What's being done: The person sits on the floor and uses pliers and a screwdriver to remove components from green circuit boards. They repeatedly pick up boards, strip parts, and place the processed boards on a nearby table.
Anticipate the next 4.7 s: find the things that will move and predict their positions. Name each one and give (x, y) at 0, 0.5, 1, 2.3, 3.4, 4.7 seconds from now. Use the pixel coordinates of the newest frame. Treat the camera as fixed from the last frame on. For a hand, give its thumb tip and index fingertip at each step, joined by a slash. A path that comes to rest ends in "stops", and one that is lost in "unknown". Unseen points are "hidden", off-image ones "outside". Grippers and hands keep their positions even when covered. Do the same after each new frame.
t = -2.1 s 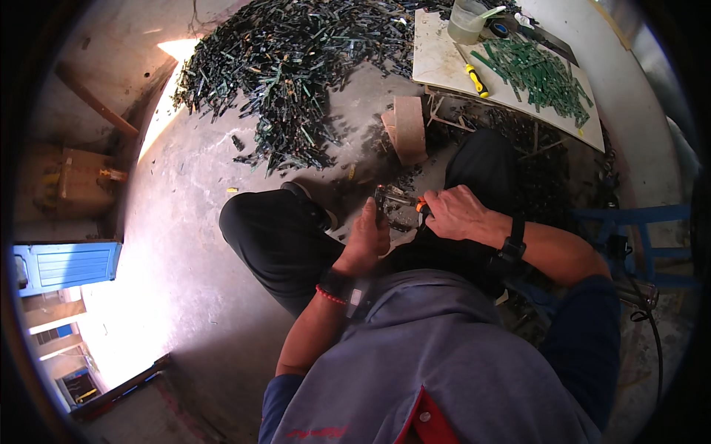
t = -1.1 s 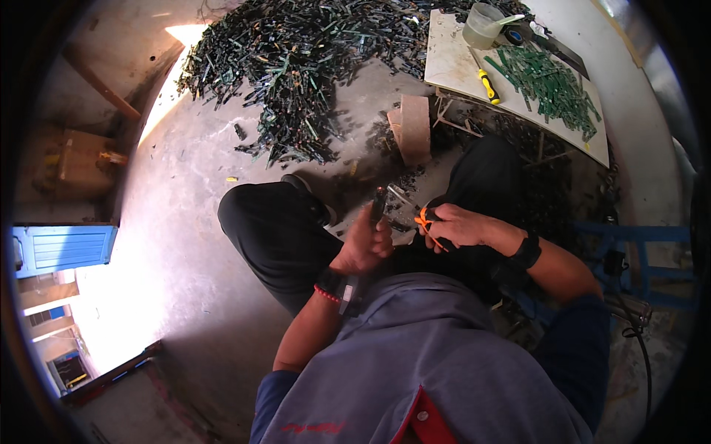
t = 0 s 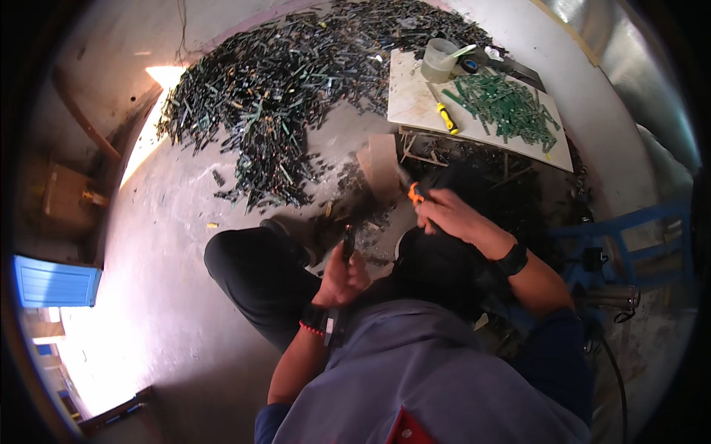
orange and black long-nose pliers: (414, 193) (432, 99) (431, 94) stops
yellow and black screwdriver: (442, 111) (442, 111) (442, 111) (454, 131) (450, 133) hidden
dark narrow circuit board strip: (349, 242) (357, 200) (401, 141) (398, 142) (405, 136) (407, 136)
left hand: (344, 242)/(351, 263) (349, 199)/(361, 218) (393, 138)/(399, 158) (387, 138)/(397, 157) (400, 136)/(405, 149) (402, 135)/(408, 147)
right hand: (419, 207)/(419, 215) (430, 115)/(442, 106) (428, 119)/(442, 99) (463, 129)/(467, 124) (459, 101)/(467, 105) unknown

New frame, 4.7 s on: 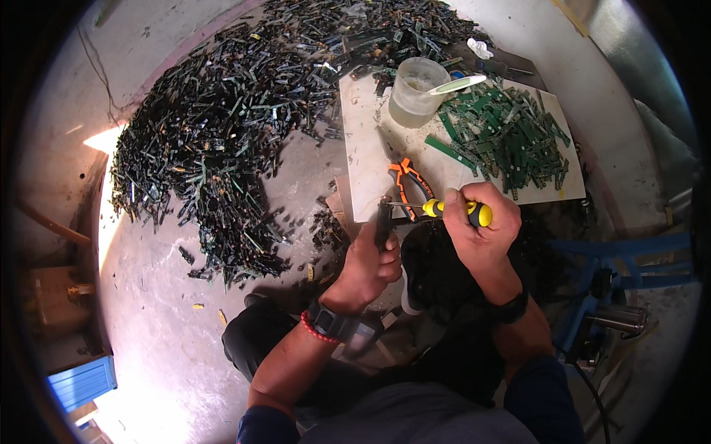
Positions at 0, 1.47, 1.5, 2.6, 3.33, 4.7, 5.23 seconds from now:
orange and black long-nose pliers: (403, 170) (403, 170) (403, 170) (403, 170) (403, 170) (413, 172) (416, 247)
yellow and black screwdriver: hidden (421, 166) (420, 167) (413, 168) (477, 159) (439, 171) (439, 171)

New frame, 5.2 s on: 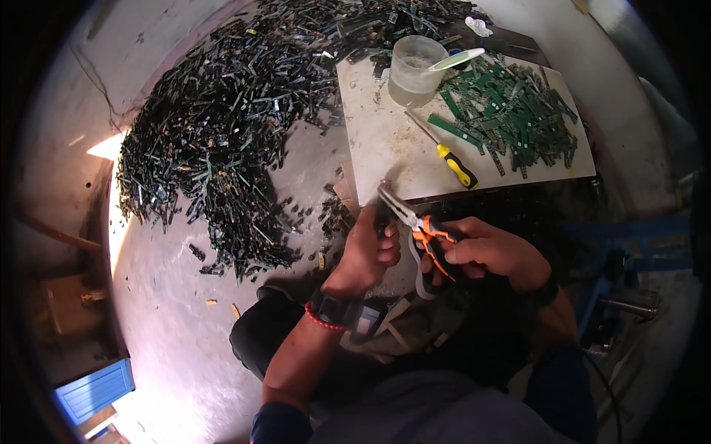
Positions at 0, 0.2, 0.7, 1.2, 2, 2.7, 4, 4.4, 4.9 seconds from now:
orange and black long-nose pliers: (423, 230) (429, 231) (423, 238) (411, 239) (416, 240) (416, 240) (410, 315) (406, 328) (402, 325)
dark narrow circuit board strip: (383, 206) (381, 208) (381, 208) (379, 207) (380, 207) (381, 206) (374, 250) (368, 255) (369, 253)
left hand: (372, 203)/(385, 232) (370, 204)/(384, 233) (367, 205)/(382, 234) (370, 209)/(386, 226) (368, 209)/(385, 230) (370, 208)/(384, 232) (362, 258)/(371, 270) (353, 265)/(365, 277) (352, 255)/(375, 275)
right hand: (451, 255)/(427, 255) (453, 260)/(431, 258) (440, 258)/(418, 265) (420, 259)/(397, 263) (429, 268)/(406, 264) (425, 267)/(412, 269) (420, 324)/(415, 325) (416, 325)/(411, 335) (416, 315)/(397, 326)

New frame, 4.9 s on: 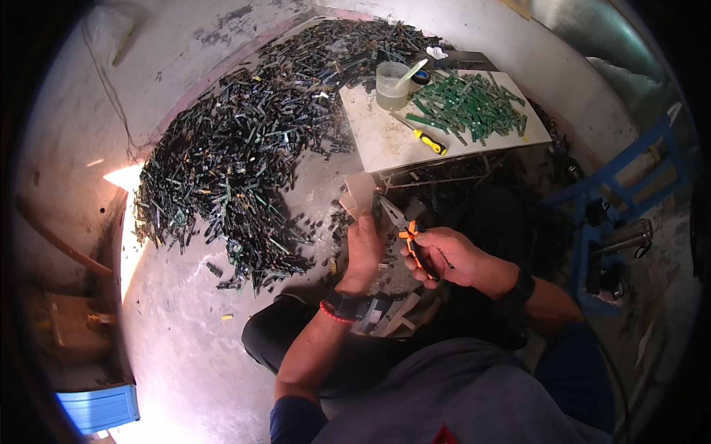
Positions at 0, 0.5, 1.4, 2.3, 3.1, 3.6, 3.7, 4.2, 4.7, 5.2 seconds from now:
orange and black long-nose pliers: (409, 233) (400, 235) (397, 234) (418, 229) (400, 234) (398, 230) (397, 230) (400, 232) (401, 231) (420, 167)
right hand: (419, 236)/(406, 253) (410, 239)/(393, 257) (402, 243)/(396, 257) (420, 245)/(419, 246) (408, 239)/(391, 256) (407, 234)/(391, 252) (408, 235)/(391, 252) (409, 236)/(392, 256) (409, 240)/(397, 257) (426, 186)/(433, 185)

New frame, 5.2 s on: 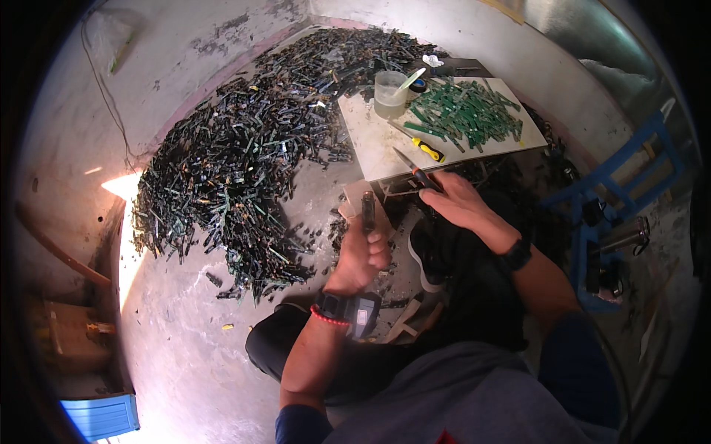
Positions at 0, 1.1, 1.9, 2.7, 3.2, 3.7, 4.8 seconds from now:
orange and black long-nose pliers: (419, 175) (396, 142) stops
yellow and black screwdriver: (418, 142) (418, 141) (421, 120) (411, 127) (413, 127) (410, 128) (406, 124)
dark narrow circuit board strip: (368, 213) (386, 180) stops
left hand: (358, 211)/(369, 238) (376, 179)/(390, 197) (375, 180)/(391, 200) (374, 176)/(391, 195) stops
right hand: (424, 194)/(432, 192) (435, 158)/(439, 149) (432, 112)/(442, 117) (418, 124)/(429, 128) (422, 120)/(431, 126) (417, 122)/(427, 127) (408, 123)/(419, 128)

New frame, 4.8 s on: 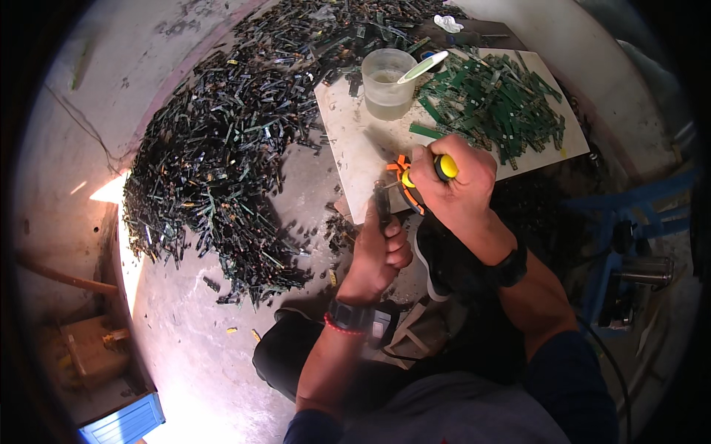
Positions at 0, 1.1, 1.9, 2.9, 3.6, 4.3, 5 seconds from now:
yellow and black screwdriver: (413, 176) (398, 157) (370, 132) (401, 189) (409, 232) (432, 157) (422, 151)
dark narrow circuit board strip: (382, 205) (374, 209) (374, 210) (380, 210) (371, 209) (372, 214) (343, 256)
left hand: (367, 201)/(387, 231) (360, 204)/(378, 237) (360, 205)/(381, 237) (365, 204)/(384, 234) (357, 205)/(381, 232) (359, 212)/(376, 247) (328, 253)/(351, 289)
right hand: (416, 148)/(435, 160) (387, 140)/(403, 145) (362, 116)/(380, 120) (404, 169)/(417, 172) (421, 253)/(412, 231) (451, 168)/(446, 154) (412, 184)/(424, 183)

